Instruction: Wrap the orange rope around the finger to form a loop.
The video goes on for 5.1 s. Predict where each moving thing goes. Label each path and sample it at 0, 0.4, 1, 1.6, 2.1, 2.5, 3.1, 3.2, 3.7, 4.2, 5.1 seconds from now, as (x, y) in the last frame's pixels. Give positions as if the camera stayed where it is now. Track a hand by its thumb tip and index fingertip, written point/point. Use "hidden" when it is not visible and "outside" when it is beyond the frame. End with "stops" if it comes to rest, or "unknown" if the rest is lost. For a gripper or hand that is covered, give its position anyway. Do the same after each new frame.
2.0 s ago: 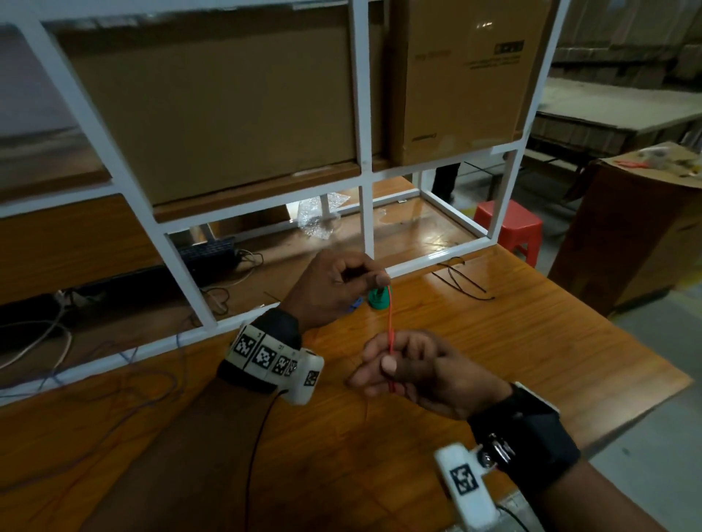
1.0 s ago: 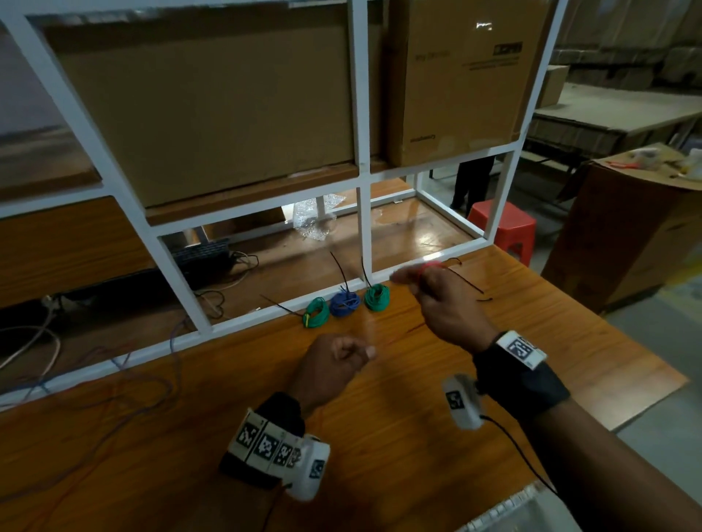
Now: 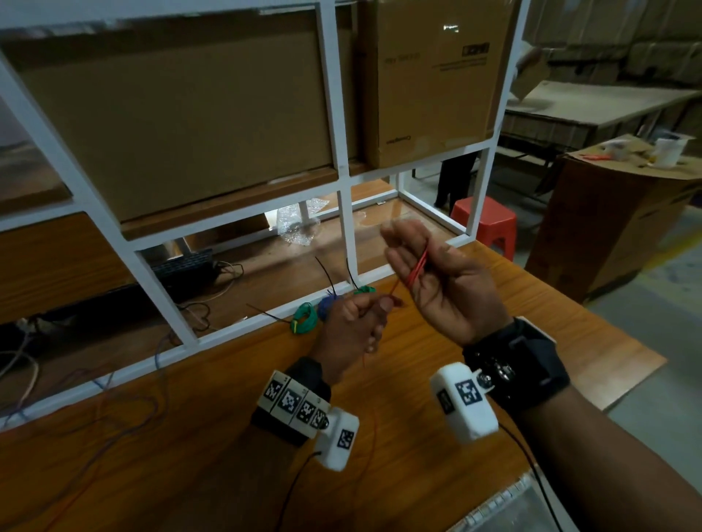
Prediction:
orange rope: (418, 269) (445, 269) (383, 354) (436, 217) (384, 338) (392, 358) (457, 233) (440, 257) (393, 363) (436, 253) (387, 326)
left hand: (387, 299)/(399, 306) (373, 337)/(377, 343) (367, 278)/(369, 281) (386, 338)/(396, 350) (356, 318)/(356, 324) (376, 281)/(373, 291) (368, 355)/(377, 371) (361, 351)/(367, 368) (364, 266)/(363, 270) (401, 341)/(413, 350) (364, 266)/(368, 269)
right hand: (424, 241)/(395, 226) (438, 268)/(422, 265) (371, 345)/(350, 363) (420, 216)/(399, 212) (379, 345)/(372, 365) (380, 342)/(363, 361) (442, 233)/(421, 233) (424, 264)/(411, 274) (382, 354)/(365, 380) (451, 222)/(422, 221) (381, 296)/(352, 310)

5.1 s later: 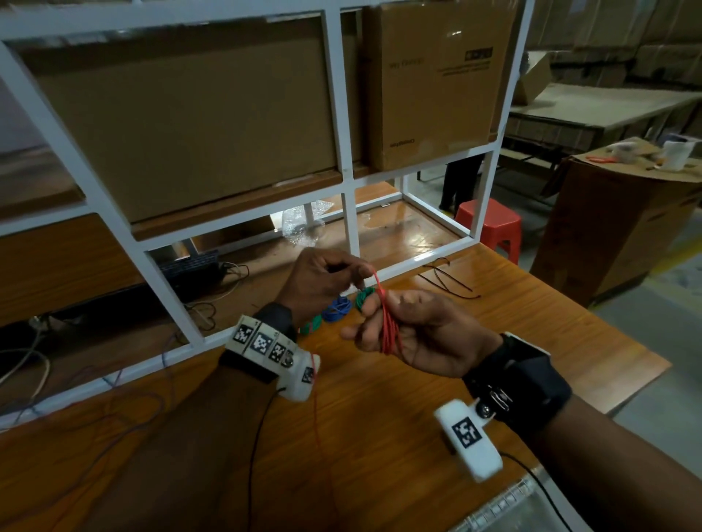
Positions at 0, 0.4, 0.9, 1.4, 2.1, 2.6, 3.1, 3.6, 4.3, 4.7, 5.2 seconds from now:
orange rope: (388, 326) (470, 210) (388, 314) (402, 254) (374, 356) (390, 270) (369, 325) (387, 262) (376, 351) (380, 284) (413, 264)
left hand: (366, 267)/(371, 270) (399, 337)/(406, 352) (338, 263)/(340, 264) (384, 304)/(393, 311) (340, 306)/(345, 305) (378, 321)/(391, 323) (339, 298)/(339, 302) (372, 305)/(383, 312) (332, 313)/(327, 305) (362, 305)/(373, 317) (341, 340)/(352, 348)
right hand: (382, 296)/(355, 309) (495, 188)/(471, 172) (385, 321)/(377, 344) (416, 218)/(379, 215) (363, 349)/(351, 373) (401, 246)/(372, 237) (364, 335)/(355, 353) (402, 229)/(380, 227) (365, 339)/(359, 368) (383, 249)/(350, 256) (391, 270)/(385, 283)

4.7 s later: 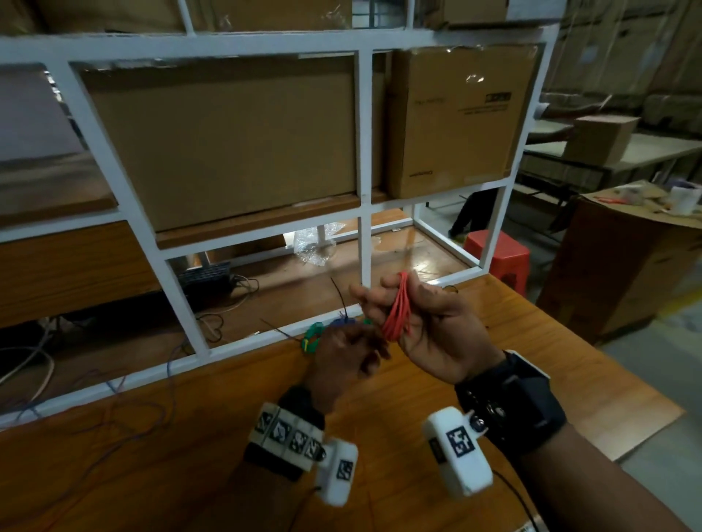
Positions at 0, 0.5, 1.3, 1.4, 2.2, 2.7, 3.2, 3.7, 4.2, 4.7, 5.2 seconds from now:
orange rope: (398, 309) (430, 291) (393, 321) (399, 302) (363, 385) (405, 287) (363, 405) (399, 298) (361, 402) (395, 314) (369, 395)
left hand: (378, 329)/(387, 341) (354, 362)/(364, 370) (386, 346)/(395, 348) (394, 365)/(403, 366) (353, 327)/(359, 321) (364, 363)/(372, 363) (339, 337)/(337, 342) (363, 375)/(359, 398) (335, 334)/(338, 332) (383, 388)/(387, 383) (361, 393)/(367, 354)
right hand: (405, 276)/(374, 280) (407, 295)/(400, 307) (396, 287)/(374, 297) (412, 276)/(386, 281) (351, 355)/(332, 387) (414, 261)/(387, 261) (349, 380)/(339, 410) (392, 288)/(368, 299) (348, 385)/(343, 420) (390, 299)/(367, 307) (365, 410)/(356, 426)

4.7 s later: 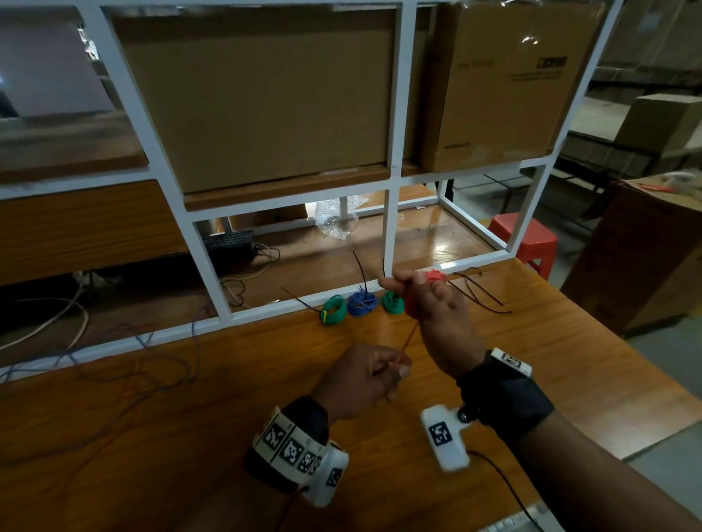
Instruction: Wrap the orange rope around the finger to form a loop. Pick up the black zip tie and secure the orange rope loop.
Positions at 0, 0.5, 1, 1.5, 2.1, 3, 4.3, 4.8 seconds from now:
orange rope: (422, 291) (392, 368) (406, 369) (401, 371) (477, 378) (452, 320) (417, 325) (436, 322)
black zip tie: (478, 303) (478, 303) (478, 303) (478, 303) (478, 303) (483, 303) (449, 335) (445, 328)
left hand: (405, 362)/(409, 358) (385, 366)/(393, 328) (385, 350)/(389, 333) (384, 351)/(386, 344) (463, 344)/(459, 363) (441, 313)/(437, 309) (407, 315)/(401, 316) (426, 312)/(419, 309)
right hand: (419, 274)/(394, 281) (388, 383)/(378, 397) (396, 367)/(376, 376) (412, 370)/(405, 348) (482, 367)/(474, 356) (492, 295)/(488, 297) (470, 337)/(480, 344) (468, 341)/(478, 337)

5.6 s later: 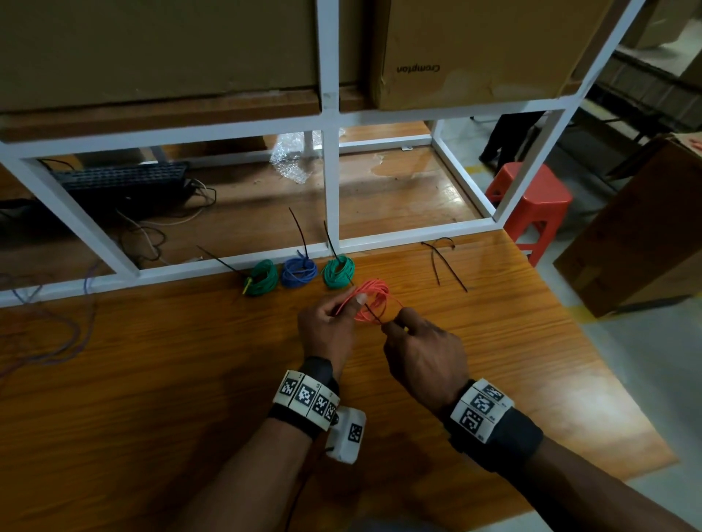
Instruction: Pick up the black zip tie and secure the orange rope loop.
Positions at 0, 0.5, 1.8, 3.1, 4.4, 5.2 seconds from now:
orange rope: (369, 301) (375, 313) (343, 303) (375, 312) (379, 325) (386, 317)
black zip tie: (373, 314) (376, 318) (354, 309) (380, 316) (380, 339) (392, 328)
left hand: (362, 296)/(354, 286) (366, 304)/(362, 294) (336, 297)/(329, 294) (369, 300)/(368, 289) (384, 320)/(377, 308) (387, 309)/(379, 297)
right hand: (389, 347)/(389, 338) (403, 335)/(389, 324) (405, 385)/(393, 351) (397, 308)/(392, 275) (383, 320)/(391, 295) (386, 305)/(385, 279)

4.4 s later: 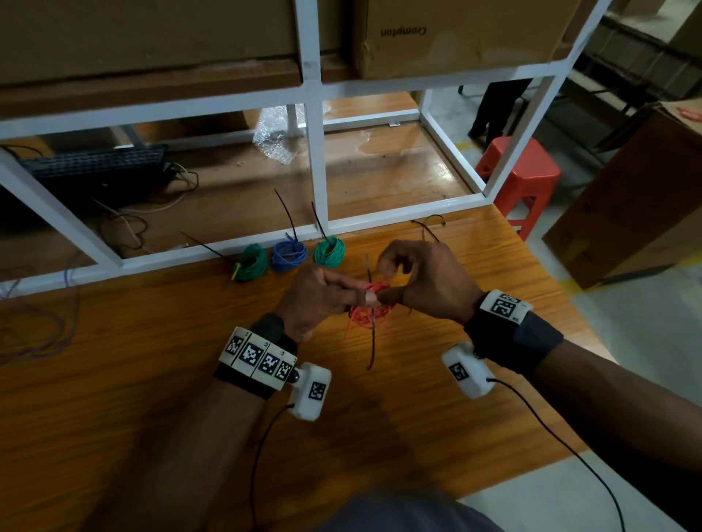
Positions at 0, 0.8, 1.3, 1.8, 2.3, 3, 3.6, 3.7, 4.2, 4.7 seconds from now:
orange rope: (371, 304) (378, 296) (369, 277) (366, 278) (342, 264) (349, 279) (362, 283) stops
black zip tie: (372, 317) (382, 306) (377, 290) (369, 279) (345, 269) (353, 283) (368, 277) (368, 278) (373, 282) (374, 282)
left hand: (376, 299)/(369, 287) (378, 288)/(370, 275) (360, 269)/(354, 258) (356, 273)/(349, 261) (335, 260)/(327, 249) (339, 273)/(332, 257) (350, 279)/(356, 265) (349, 280)/(355, 266) (353, 283)/(360, 269) (352, 282)/(362, 269)
right hand: (375, 298)/(382, 273) (378, 284)/(376, 257) (382, 311)/(382, 296) (389, 298)/(383, 304) (418, 292)/(408, 297) (387, 291)/(391, 273) (377, 239)/(374, 232) (376, 242)/(374, 233) (379, 248)/(373, 240) (383, 245)/(378, 236)

